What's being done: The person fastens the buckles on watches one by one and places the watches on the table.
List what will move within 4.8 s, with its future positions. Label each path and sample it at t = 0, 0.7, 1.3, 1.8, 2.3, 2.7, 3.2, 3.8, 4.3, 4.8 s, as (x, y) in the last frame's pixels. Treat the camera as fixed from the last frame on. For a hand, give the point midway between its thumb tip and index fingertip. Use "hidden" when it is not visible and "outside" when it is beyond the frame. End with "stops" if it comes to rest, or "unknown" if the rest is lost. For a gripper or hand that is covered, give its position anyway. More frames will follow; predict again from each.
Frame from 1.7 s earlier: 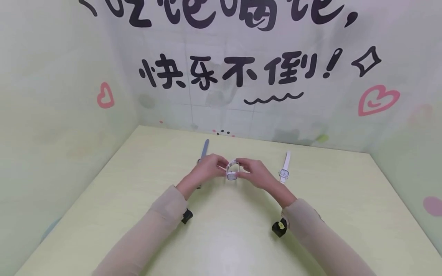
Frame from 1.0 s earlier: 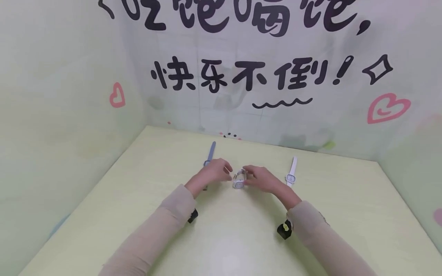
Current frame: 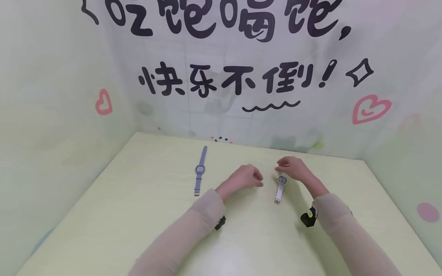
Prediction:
white watch with white strap: (282, 180) (280, 181) (273, 179) (271, 165) (260, 167) (254, 167) (251, 165) (247, 166) stops
left hand: (256, 183) (270, 196) (264, 195) (260, 171) (242, 158) (232, 156) (225, 153) (226, 150) (235, 157) (236, 158)
right hand: (270, 166) (277, 175) (273, 171) (271, 156) (258, 157) (256, 152) (256, 148) (246, 157) (241, 160) (241, 161)

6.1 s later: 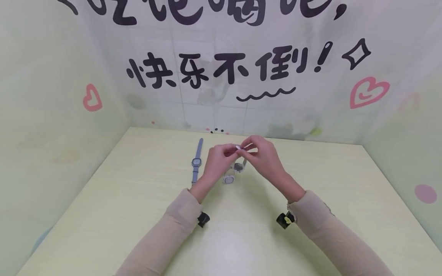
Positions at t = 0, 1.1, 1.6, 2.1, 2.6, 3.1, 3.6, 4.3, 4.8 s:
white watch with white strap: (240, 159) (242, 155) (243, 154) (246, 154) (247, 155) (246, 156) (244, 157) (246, 157) (241, 159)
right hand: (233, 150) (240, 150) (246, 147) (248, 148) (249, 149) (245, 151) (240, 154) stops

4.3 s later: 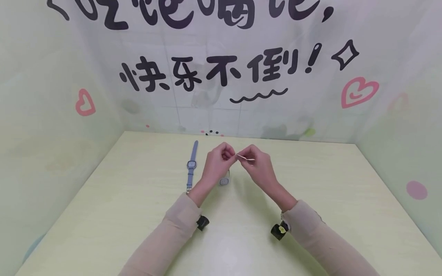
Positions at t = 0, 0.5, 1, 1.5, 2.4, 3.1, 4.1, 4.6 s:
white watch with white strap: (240, 158) (234, 160) (234, 163) (233, 163) (234, 161) (232, 159) stops

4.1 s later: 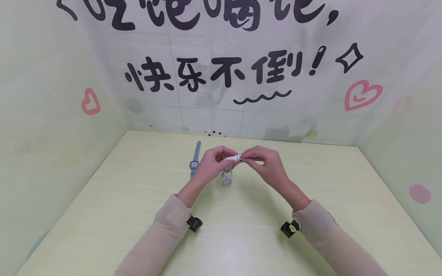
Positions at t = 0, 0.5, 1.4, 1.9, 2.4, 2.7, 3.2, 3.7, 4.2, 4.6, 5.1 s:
left hand: (230, 158) (232, 159) (235, 161) (234, 162) (233, 160) (233, 160) (230, 162) (227, 162) (223, 160) (222, 160) (224, 165)

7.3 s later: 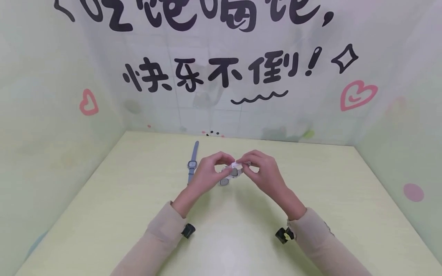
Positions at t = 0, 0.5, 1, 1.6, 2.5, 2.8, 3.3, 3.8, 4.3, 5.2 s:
white watch with white strap: (235, 169) (236, 168) (235, 171) (233, 167) (238, 162) (240, 161) (239, 164) (240, 171) (241, 177) (242, 179)
left hand: (227, 165) (228, 164) (229, 165) (223, 160) (226, 159) (229, 159) (229, 162) (230, 170) (231, 174) (207, 158)
right hand: (234, 164) (236, 165) (234, 164) (232, 165) (237, 159) (240, 158) (237, 161) (237, 169) (239, 174) (238, 169)

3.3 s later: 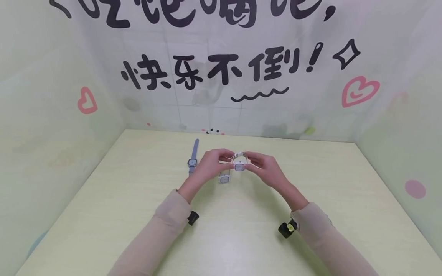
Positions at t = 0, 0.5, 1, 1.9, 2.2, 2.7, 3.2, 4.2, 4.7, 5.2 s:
white watch with white strap: (240, 163) (241, 169) (242, 176) stops
blue watch: (193, 163) (193, 163) (193, 163) (193, 163) (193, 163) (193, 163) (194, 163) (202, 153) (207, 149) (218, 146)
left hand: (229, 160) (230, 168) (231, 173) (207, 156) (199, 154) (188, 166) (185, 174) (191, 157) (198, 150) (207, 148)
right hand: (237, 160) (238, 167) (239, 173) (239, 168) (235, 166) (231, 166) (230, 167) (231, 167) (230, 165) (227, 160)

